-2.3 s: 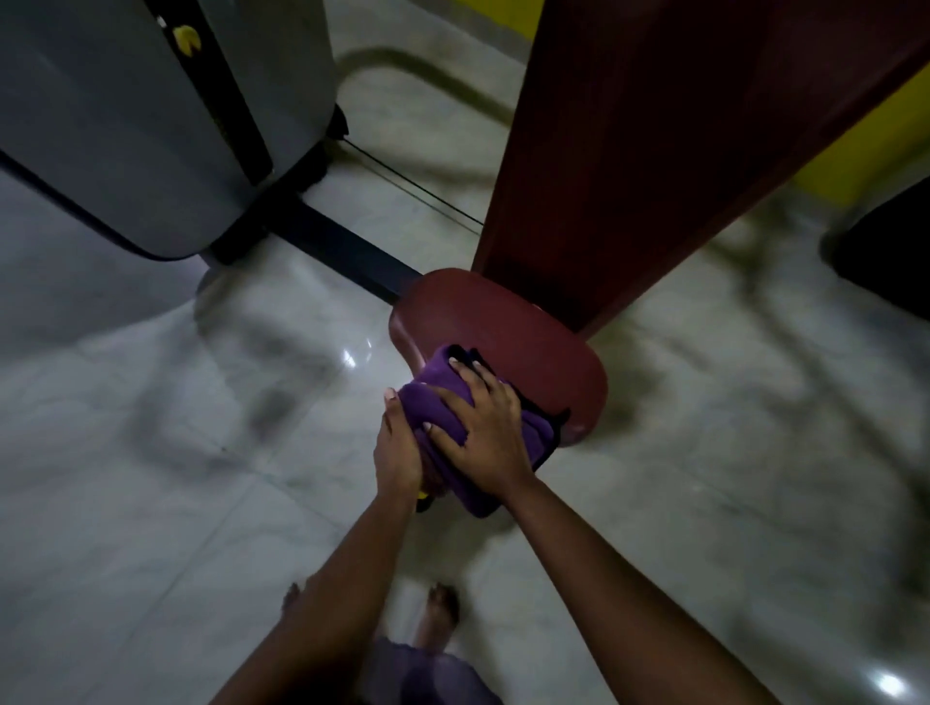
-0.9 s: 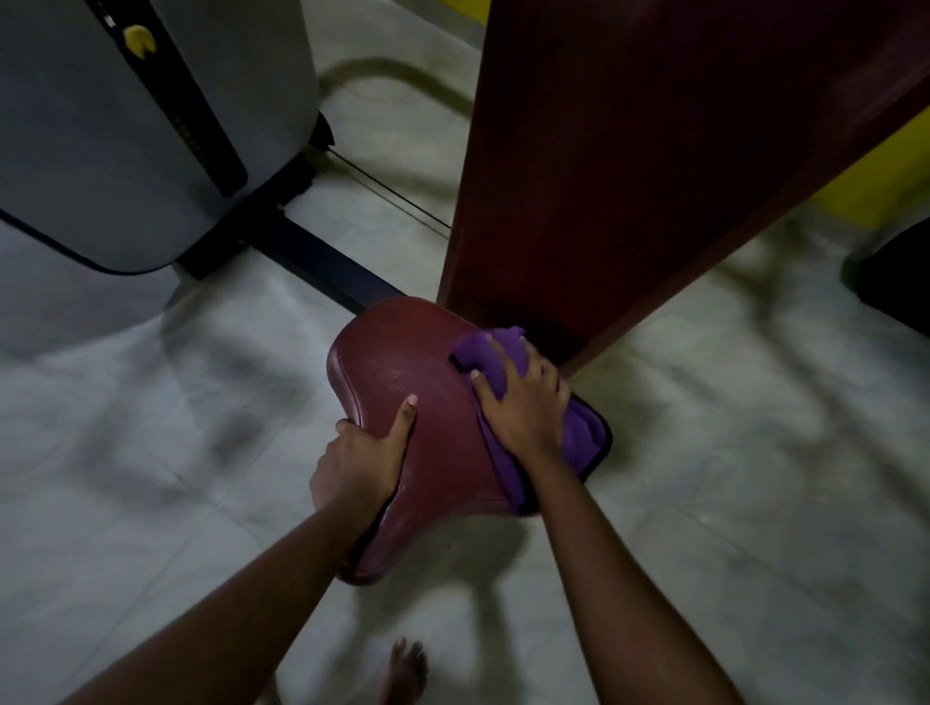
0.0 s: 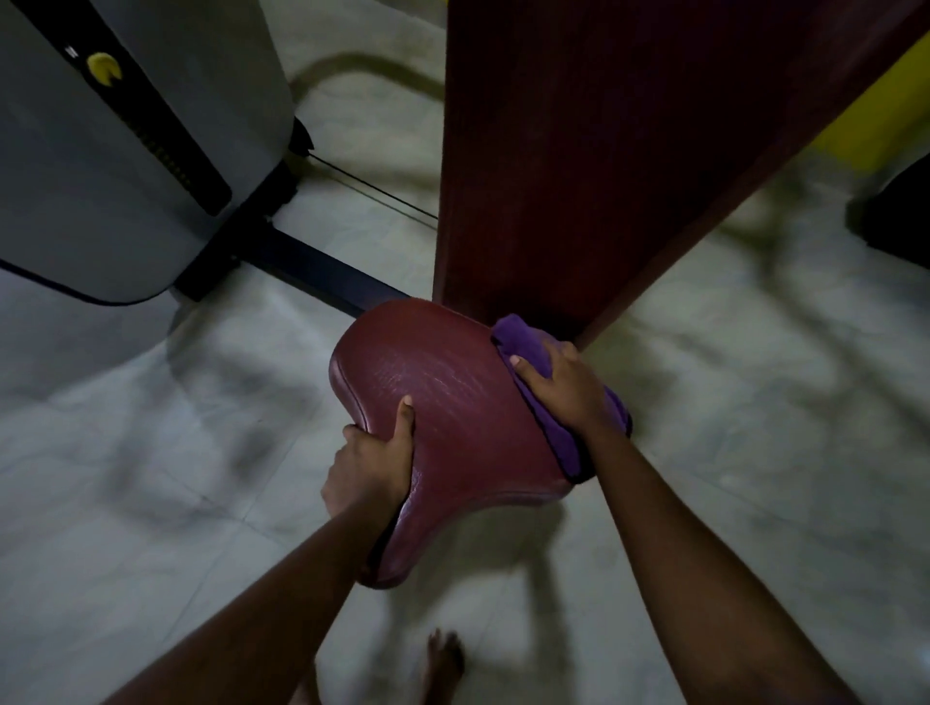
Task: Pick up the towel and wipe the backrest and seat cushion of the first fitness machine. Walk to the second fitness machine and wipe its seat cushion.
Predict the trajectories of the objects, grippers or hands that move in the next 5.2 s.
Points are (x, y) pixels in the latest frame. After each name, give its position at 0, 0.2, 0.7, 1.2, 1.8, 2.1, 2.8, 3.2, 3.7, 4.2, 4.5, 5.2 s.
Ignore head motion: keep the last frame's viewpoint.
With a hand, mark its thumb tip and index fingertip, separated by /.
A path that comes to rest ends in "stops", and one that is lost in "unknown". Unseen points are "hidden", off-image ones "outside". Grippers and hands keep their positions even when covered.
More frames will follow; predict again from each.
purple towel: (559, 395) (570, 435) (496, 498) (456, 515) (393, 485) (406, 426) (397, 327) (472, 386) (242, 509) outside outside outside
left hand: (408, 396)/(367, 434) (410, 398)/(368, 434) (397, 399)/(363, 433) (392, 394)/(384, 431) (288, 427)/(309, 435) (300, 421)/(341, 439) (334, 427)/(335, 445) (342, 425)/(339, 442) (101, 527)/(132, 500) outside unknown
right hand: (518, 359)/(538, 334) (557, 387)/(587, 375) (498, 452)/(564, 483) (455, 465)/(512, 462) (318, 502)/(348, 467) (340, 476)/(347, 440) (350, 335)/(347, 309) (410, 382)/(417, 341) (174, 475)/(155, 418) outside unknown

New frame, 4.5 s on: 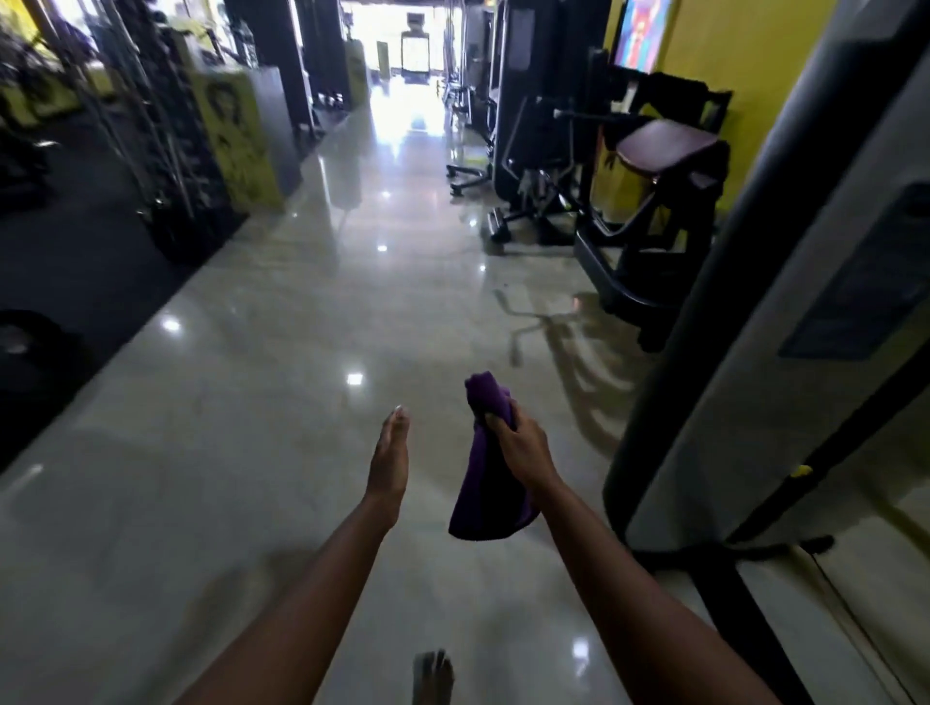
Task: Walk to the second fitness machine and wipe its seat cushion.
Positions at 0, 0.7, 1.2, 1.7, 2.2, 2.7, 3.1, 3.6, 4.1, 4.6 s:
purple towel: (491, 462) (435, 236) (444, 173) (472, 145) (507, 132) (563, 120) (608, 127) (628, 136) (654, 128) (656, 133)
left hand: (403, 414)/(402, 405) (387, 197)/(390, 201) (416, 148)/(420, 150) (452, 116)/(458, 120) (497, 104)/(505, 110) (557, 92)/(567, 105) (608, 104)/(615, 110) (637, 127)/(643, 135) stops
right hand: (487, 416)/(487, 398) (434, 201)/(437, 198) (449, 150)/(451, 152) (477, 123)/(480, 125) (515, 114)/(520, 117) (572, 103)/(575, 106) (619, 110)/(623, 115) (626, 133)/(640, 130) (649, 128)/(662, 119) (655, 128)/(669, 123)

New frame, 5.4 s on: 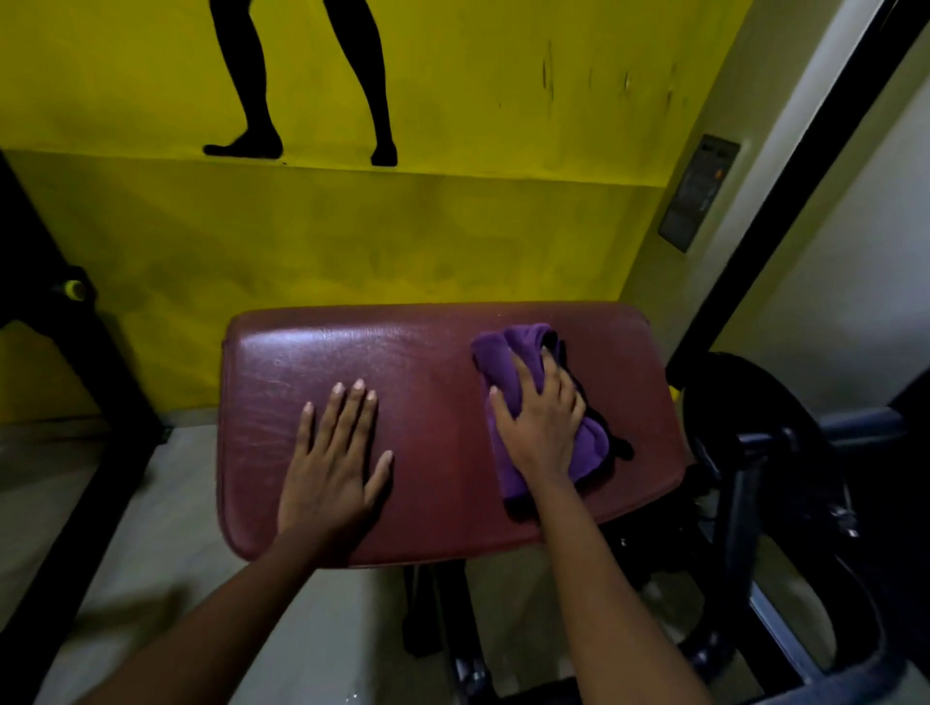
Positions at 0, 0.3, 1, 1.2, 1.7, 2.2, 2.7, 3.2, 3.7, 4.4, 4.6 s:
purple towel: (541, 411) (438, 406) (517, 461) (585, 445) (570, 406) (641, 370) (654, 405) (652, 482) (505, 539) (416, 552) (333, 572)
left hand: (387, 452)/(365, 396) (385, 454)/(363, 400) (439, 462)/(426, 406) (503, 432)/(495, 382) (508, 434)/(501, 382) (579, 425)/(583, 374) (578, 427)/(581, 377) (579, 430)/(577, 380) (449, 483)/(469, 439) (353, 510)/(389, 463) (322, 519)/(356, 472)
right hand: (497, 390)/(518, 359) (389, 396)/(393, 346) (471, 447)/(494, 400) (550, 435)/(564, 390) (532, 379)/(542, 339) (629, 340)/(654, 313) (642, 369)/(665, 342) (660, 447)/(697, 457) (513, 505)/(549, 533) (429, 514)/(480, 545) (337, 526)/(405, 552)

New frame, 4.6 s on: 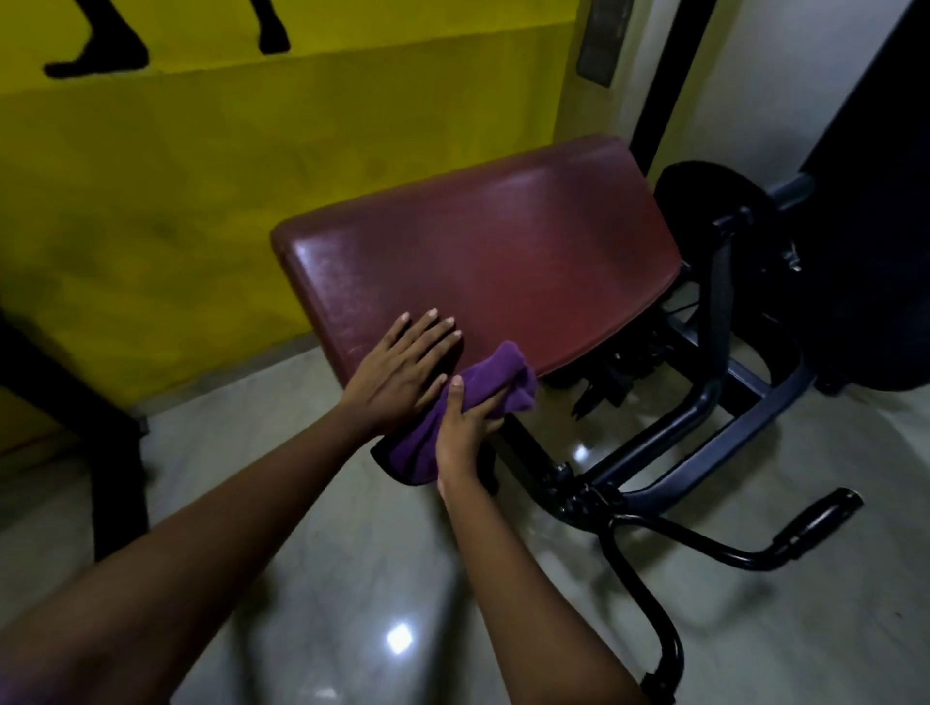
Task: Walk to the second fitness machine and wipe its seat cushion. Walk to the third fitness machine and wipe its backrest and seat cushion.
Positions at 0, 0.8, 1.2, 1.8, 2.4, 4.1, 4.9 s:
purple towel: (456, 416) (393, 504) (424, 444) (390, 436) (302, 317) (187, 187) (344, 128)
left hand: (440, 374)/(446, 334) (342, 468)/(364, 452) (371, 409)/(351, 424) (359, 378)/(340, 385) (276, 241)/(306, 253) (129, 130)/(133, 135) (358, 110)/(379, 119)
right hand: (450, 379)/(502, 384) (400, 448)/(378, 407) (406, 350)/(385, 301) (406, 349)/(385, 301) (360, 282)/(357, 238) (180, 127)/(189, 161) (361, 91)/(363, 103)

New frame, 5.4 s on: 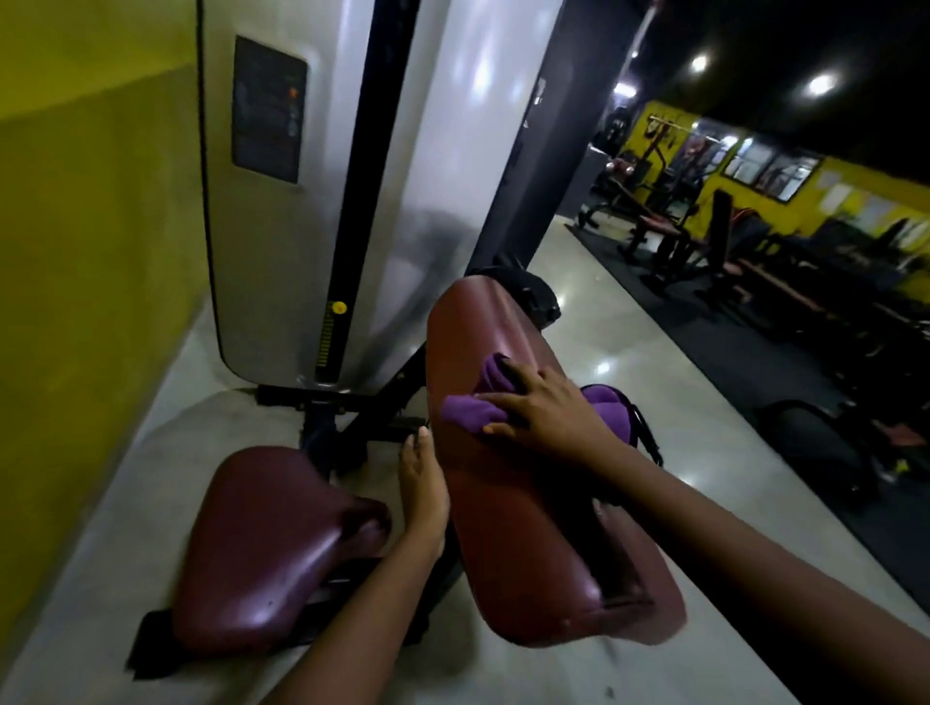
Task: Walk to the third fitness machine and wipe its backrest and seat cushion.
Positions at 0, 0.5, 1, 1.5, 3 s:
purple towel: (538, 411) (506, 392) (489, 371) (498, 337) (530, 364)
left hand: (420, 432)/(418, 430) (429, 428)/(440, 443) (416, 407)/(429, 420) (414, 343)/(426, 365) (448, 358)/(442, 345)
right hand: (478, 429)/(473, 394) (467, 396)/(455, 374) (461, 398)/(441, 388) (465, 354)/(459, 347) (489, 346)/(519, 331)

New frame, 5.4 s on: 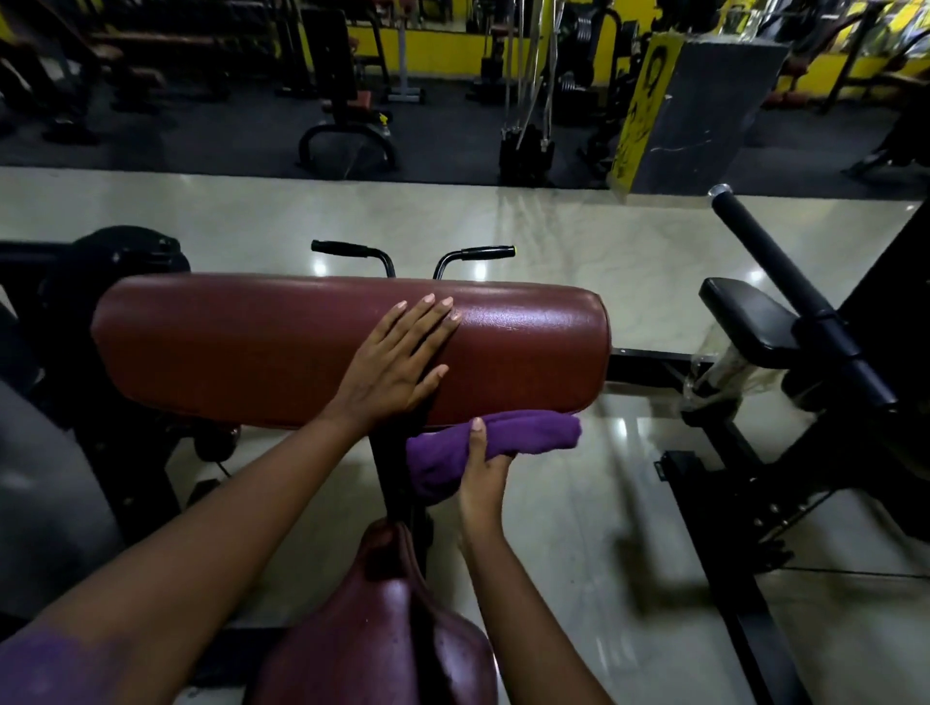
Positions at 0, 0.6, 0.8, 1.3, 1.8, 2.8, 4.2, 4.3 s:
purple towel: (487, 445) (468, 518) (476, 477) (390, 440) (344, 444) (144, 407) (408, 324) (448, 308)
left hand: (443, 357)/(449, 308) (418, 489)/(437, 489) (427, 452)/(439, 453) (333, 432)/(346, 438) (292, 431)/(296, 438) (85, 351)/(114, 376) (322, 411)/(336, 397) (353, 413)/(353, 411)
right hand: (471, 419)/(493, 419) (438, 490)/(428, 465) (496, 385)/(467, 359) (498, 377)/(458, 350) (358, 354)/(332, 284) (215, 336)/(215, 262) (414, 362)/(358, 328) (458, 356)/(403, 331)

